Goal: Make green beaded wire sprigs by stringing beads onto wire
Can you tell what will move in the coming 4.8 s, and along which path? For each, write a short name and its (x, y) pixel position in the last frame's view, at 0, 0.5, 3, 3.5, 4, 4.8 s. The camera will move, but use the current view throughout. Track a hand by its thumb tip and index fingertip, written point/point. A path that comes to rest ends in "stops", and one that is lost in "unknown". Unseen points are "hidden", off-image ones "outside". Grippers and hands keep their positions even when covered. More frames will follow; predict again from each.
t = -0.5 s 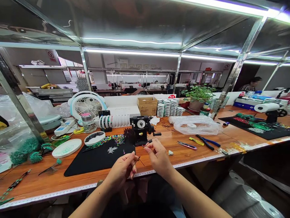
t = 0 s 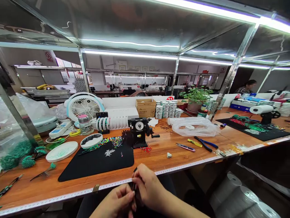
blue-handled pliers: (205, 144) (205, 144) (209, 138) (217, 132) (164, 173) (150, 175)
thin dark wire piece: (134, 183) (128, 194) hidden hidden (141, 173) (140, 174)
right hand: (138, 177)/(136, 180) (129, 188)/(129, 192) (205, 140)/(207, 137) (208, 133)/(208, 137) (165, 184)/(171, 195) (151, 179)/(156, 191)

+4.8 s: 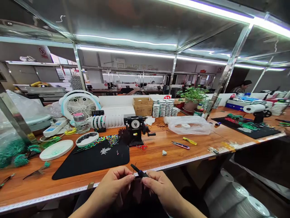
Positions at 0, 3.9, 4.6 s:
blue-handled pliers: (141, 174) (203, 137) (203, 137)
pink and blue thread snips: (181, 145) (170, 144) (177, 141)
thin dark wire piece: (134, 174) (161, 142) (166, 142)
left hand: (136, 175)/(132, 182) (163, 144)/(161, 146) (168, 143)/(166, 146)
right hand: (145, 178)/(149, 190) (171, 142)/(164, 153) (170, 144)/(169, 152)

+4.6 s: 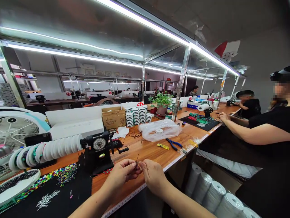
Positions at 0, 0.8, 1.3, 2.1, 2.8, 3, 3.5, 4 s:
yellow lighter: (163, 146) (159, 144) (142, 146) (139, 151) stops
pink and blue thread snips: (147, 159) (154, 153) stops
thin dark wire piece: (136, 162) (134, 158) (135, 146) stops
left hand: (139, 163)/(137, 166) (138, 156)/(134, 160) (136, 146)/(136, 149) (136, 148)/(137, 153) stops
right hand: (142, 162)/(143, 171) (159, 143)/(160, 140) (141, 147)/(140, 151) (141, 146)/(138, 153) (141, 146)/(137, 154) (141, 146)/(138, 154) (141, 146)/(138, 154) (141, 144)/(137, 154)

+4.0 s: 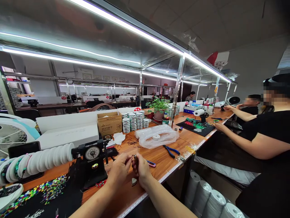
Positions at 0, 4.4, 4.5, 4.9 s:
yellow lighter: (135, 160) (162, 157) stops
thin dark wire piece: (133, 156) hidden hidden outside
right hand: (138, 152)/(133, 164) (105, 212)/(103, 216) (103, 216)/outside outside

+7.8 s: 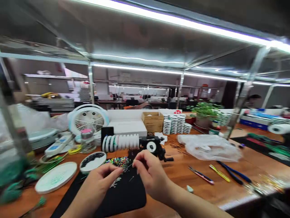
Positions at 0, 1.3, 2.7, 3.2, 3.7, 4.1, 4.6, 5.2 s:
bunch of green beaded wire sprigs: (36, 206) (36, 206) (36, 206) (36, 206) (36, 206) (36, 206) (36, 206) (38, 198)
thin dark wire piece: (126, 168) (121, 153) hidden hidden hidden outside outside outside
left hand: (120, 171)/(115, 181) (124, 150)/(124, 154) unknown
right hand: (137, 162)/(135, 166) (125, 135)/(124, 135) (191, 191)/(189, 188) unknown

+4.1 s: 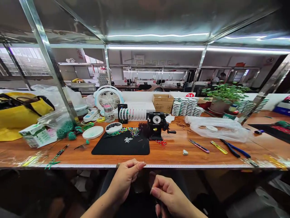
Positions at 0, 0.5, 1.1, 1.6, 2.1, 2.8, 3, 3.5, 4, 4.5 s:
bunch of green beaded wire sprigs: (84, 145) (84, 145) (86, 137) (146, 181) (141, 181) (137, 179) (133, 178) (135, 183) (127, 173) (137, 179)
thin dark wire piece: (146, 166) (144, 176) (153, 197) hidden hidden hidden hidden hidden hidden hidden
left hand: (144, 162)/(139, 172) (142, 168)/(140, 178) (94, 140)/(92, 140) (150, 180)/(151, 184) (146, 180)/(147, 185) (142, 178)/(139, 187) (141, 176)/(140, 184) (143, 182)/(142, 187) (135, 172)/(134, 178) (142, 179)/(141, 187)
right hand: (151, 189)/(154, 193) (143, 178)/(145, 187) (147, 184)/(149, 189) (156, 170)/(154, 175) (149, 173)/(149, 180) (145, 190)/(146, 200) (144, 193)/(145, 201) (144, 183)/(143, 188) (144, 208)/(148, 215) (145, 178)/(144, 185)

